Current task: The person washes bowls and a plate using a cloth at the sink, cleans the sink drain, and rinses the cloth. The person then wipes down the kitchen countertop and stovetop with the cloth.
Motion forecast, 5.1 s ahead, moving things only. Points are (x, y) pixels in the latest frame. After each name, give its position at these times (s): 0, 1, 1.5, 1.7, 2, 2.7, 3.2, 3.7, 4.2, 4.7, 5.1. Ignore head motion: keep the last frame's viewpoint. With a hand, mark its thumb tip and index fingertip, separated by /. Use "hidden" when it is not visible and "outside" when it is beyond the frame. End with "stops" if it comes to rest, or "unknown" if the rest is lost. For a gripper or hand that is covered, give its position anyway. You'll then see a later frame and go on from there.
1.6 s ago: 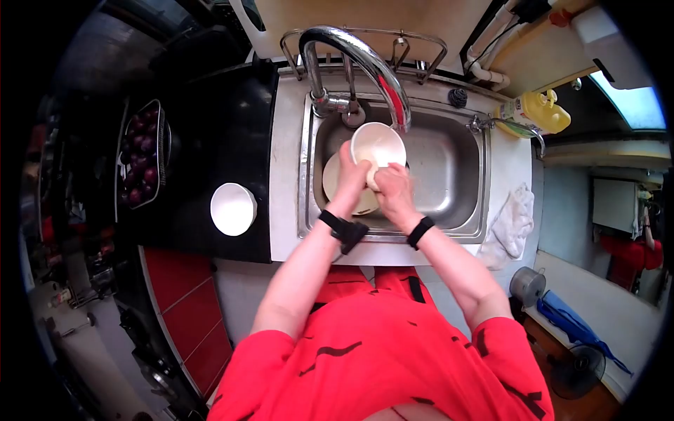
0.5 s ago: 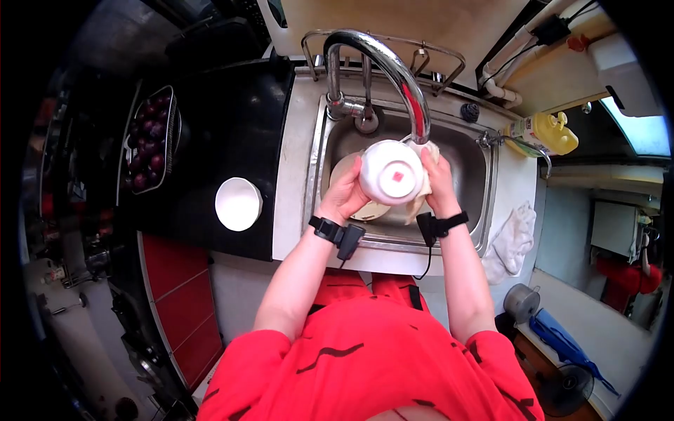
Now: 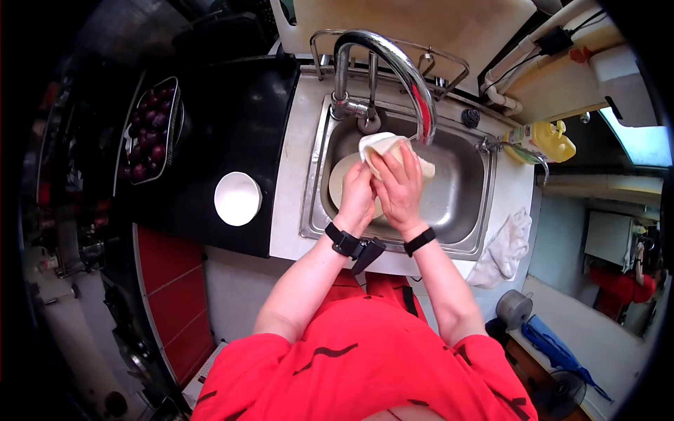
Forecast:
small white bowl: (381, 160) (398, 158) (404, 163) (408, 166) (398, 146) (388, 153) (278, 163) (227, 200) stops
white deep plate: (350, 184) (350, 184) (350, 184) (350, 184) (350, 184) (350, 184) (350, 184) (362, 186) (364, 183) (378, 198) (382, 191)
cream dishcloth: (392, 154) (418, 189) (415, 189) (413, 194) (398, 193) (379, 186) (402, 204) (398, 206) (400, 197) (418, 215) (422, 208)
left hand: (365, 154)/(377, 149) (391, 144)/(395, 138) (405, 140)/(407, 135) (414, 147)/(416, 147) (365, 137)/(393, 134) (367, 161)/(357, 135) (252, 181)/(247, 141) (213, 209)/(210, 197) (272, 179)/(265, 161) (355, 143)/(345, 123) (374, 118)/(377, 114)
right hand: (379, 175)/(377, 155) (409, 175)/(407, 156) (401, 182)/(401, 171) (398, 185)/(397, 174) (404, 170)/(406, 153) (393, 189)/(379, 181) (395, 186)/(396, 178) (386, 191)/(402, 187) (394, 188)/(394, 184) (410, 203)/(407, 202) (414, 199)/(412, 196)

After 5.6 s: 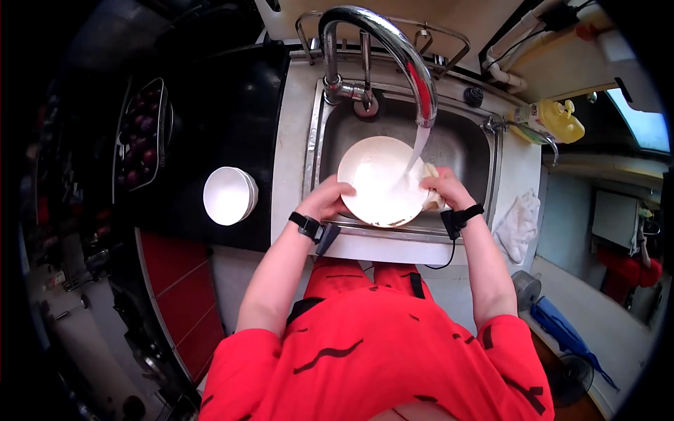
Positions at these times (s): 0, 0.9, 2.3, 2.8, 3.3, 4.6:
white deep plate: (382, 181) (393, 184) (381, 161) (379, 152) (374, 157) (364, 168)
cream dishcloth: (432, 187) (408, 182) (407, 176) (395, 204) (401, 188) (423, 163)
left hand: (355, 190)/(362, 173) (373, 202)/(374, 167) (363, 189)/(359, 150) (380, 190)/(356, 159) (377, 197)/(355, 166) (368, 200)/(357, 174)
right hand: (422, 180)/(419, 176) (404, 154)/(405, 145) (415, 182)/(412, 177) (397, 180)/(396, 181) (408, 168)/(401, 173) (414, 162)/(421, 147)

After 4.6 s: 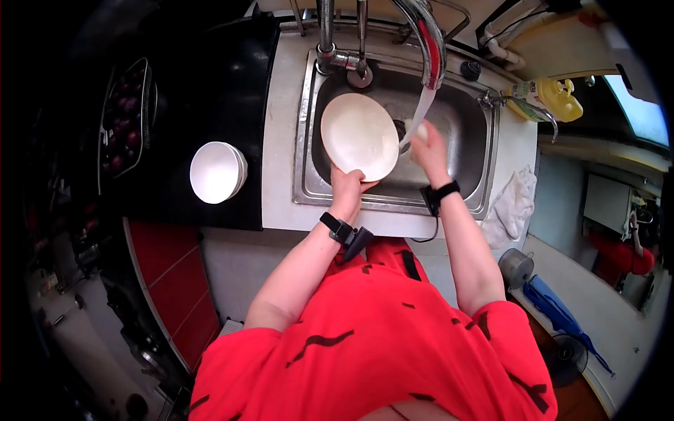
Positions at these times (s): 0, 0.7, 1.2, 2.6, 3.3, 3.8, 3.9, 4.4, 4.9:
white deep plate: (359, 138) (373, 138) (375, 144) (375, 141) (374, 139) (393, 146) (394, 155) (393, 140) (393, 135)
cream dishcloth: (420, 135) (395, 162) (402, 161) (402, 157) (414, 154) (431, 174) (433, 177) (419, 170) (408, 168)
left hand: (363, 172)/(351, 145) (363, 162)/(363, 143) (348, 149)/(356, 144) (361, 142)/(360, 133) (352, 141)/(352, 132) (379, 138)/(362, 121) (383, 126)/(370, 118) (372, 112)/(378, 110) (381, 117)/(373, 110)
right hand: (410, 133)/(417, 118) (400, 177)/(394, 162) (414, 169)/(410, 160) (407, 142)/(401, 132) (418, 142)/(418, 132) (423, 153)/(418, 142) (423, 162)/(417, 149) (406, 157)/(405, 144) (398, 153)/(400, 142)

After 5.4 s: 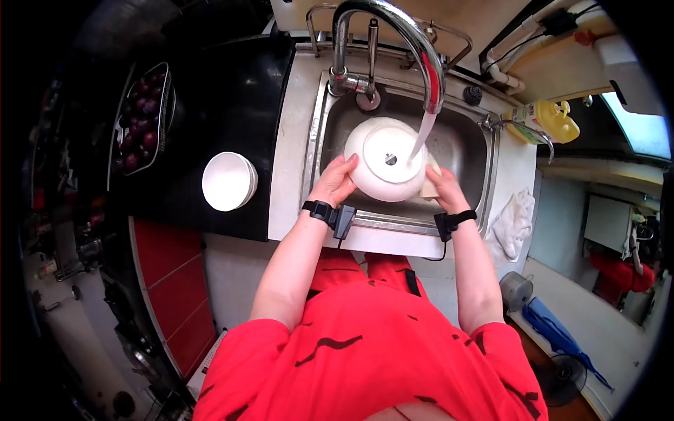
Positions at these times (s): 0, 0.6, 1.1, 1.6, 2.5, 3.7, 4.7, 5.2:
white deep plate: (386, 159) (387, 160) (402, 168) (386, 163) (387, 170) (349, 169) (363, 209) (371, 215)
cream dishcloth: (430, 179) (405, 151) (432, 201) (436, 178) (408, 164) (403, 108) (484, 152) (462, 186)
left hand: (356, 151)/(362, 146) (385, 167)/(382, 158) (385, 190)/(382, 170) (367, 187)/(368, 161) (371, 194)/(369, 160) (319, 189)/(327, 158) (328, 219)/(339, 190) (331, 226)/(347, 198)
right hand: (424, 166)/(419, 161) (406, 140)/(407, 127) (430, 176)/(426, 163) (436, 164)/(436, 147) (414, 169)/(413, 162) (408, 104)/(395, 84) (507, 109)/(489, 99) (500, 121)/(507, 110)

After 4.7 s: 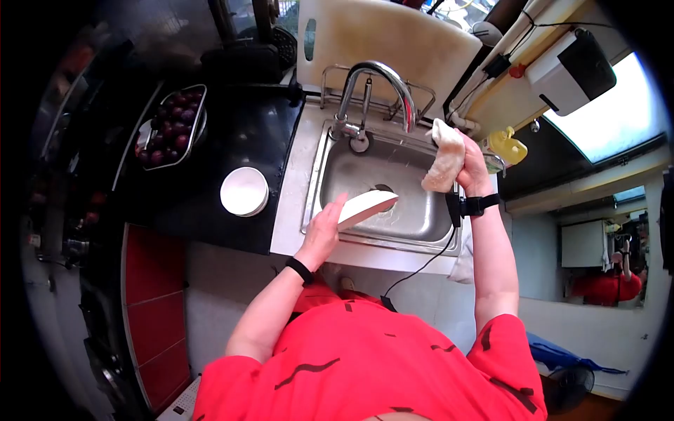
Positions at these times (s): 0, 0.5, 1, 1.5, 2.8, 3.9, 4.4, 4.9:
small white bowl: (243, 191) (243, 191) (243, 191) (243, 191) (243, 191) (359, 176) (213, 258) (244, 238)
small white bowl: (250, 201) (250, 201) (250, 201) (250, 201) (250, 201) (366, 165) (221, 247) (245, 231)
white deep plate: (361, 208) (368, 210) (367, 221) (362, 230) hidden hidden hidden hidden
cream dishcloth: (444, 156) (427, 147) (385, 73) (384, 92) stops
left hand: (332, 218)/(344, 191) (335, 222)/(351, 194) (333, 238)/(344, 206) (336, 235)/(342, 210) (169, 218)/(170, 215) (176, 273)/(177, 271) (180, 312)/(181, 308) (206, 364)/(206, 361)
right hand: (457, 128)/(445, 124) (445, 117)/(447, 111) (412, 19)/(412, 15) (425, 73)/(423, 65) (273, 202)/(282, 201) (362, 184)/(351, 173) (220, 257)/(228, 243) (248, 238)/(258, 231)

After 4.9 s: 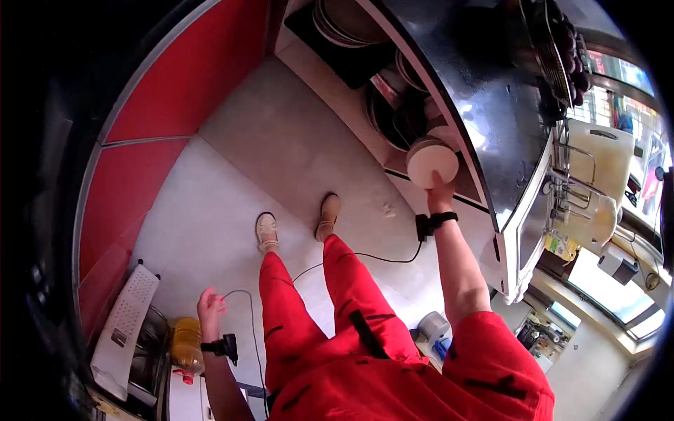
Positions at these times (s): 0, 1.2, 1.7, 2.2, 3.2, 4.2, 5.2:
white towel: (520, 288) (520, 288) (520, 288) (520, 288) (520, 273) (548, 262) (545, 155)
left hand: (216, 294)/(213, 285) (224, 282)/(217, 270) (280, 246)/(293, 216) (470, 271)/(475, 256) (525, 270)/(523, 259) (546, 261)/(541, 250) (535, 176)/(538, 163)
right hand: (435, 168)/(439, 164) (435, 176)/(443, 175) (472, 309)/(483, 301) (477, 341)/(481, 337) (518, 270)/(527, 266) (545, 291)/(556, 272) (539, 267)/(541, 259)

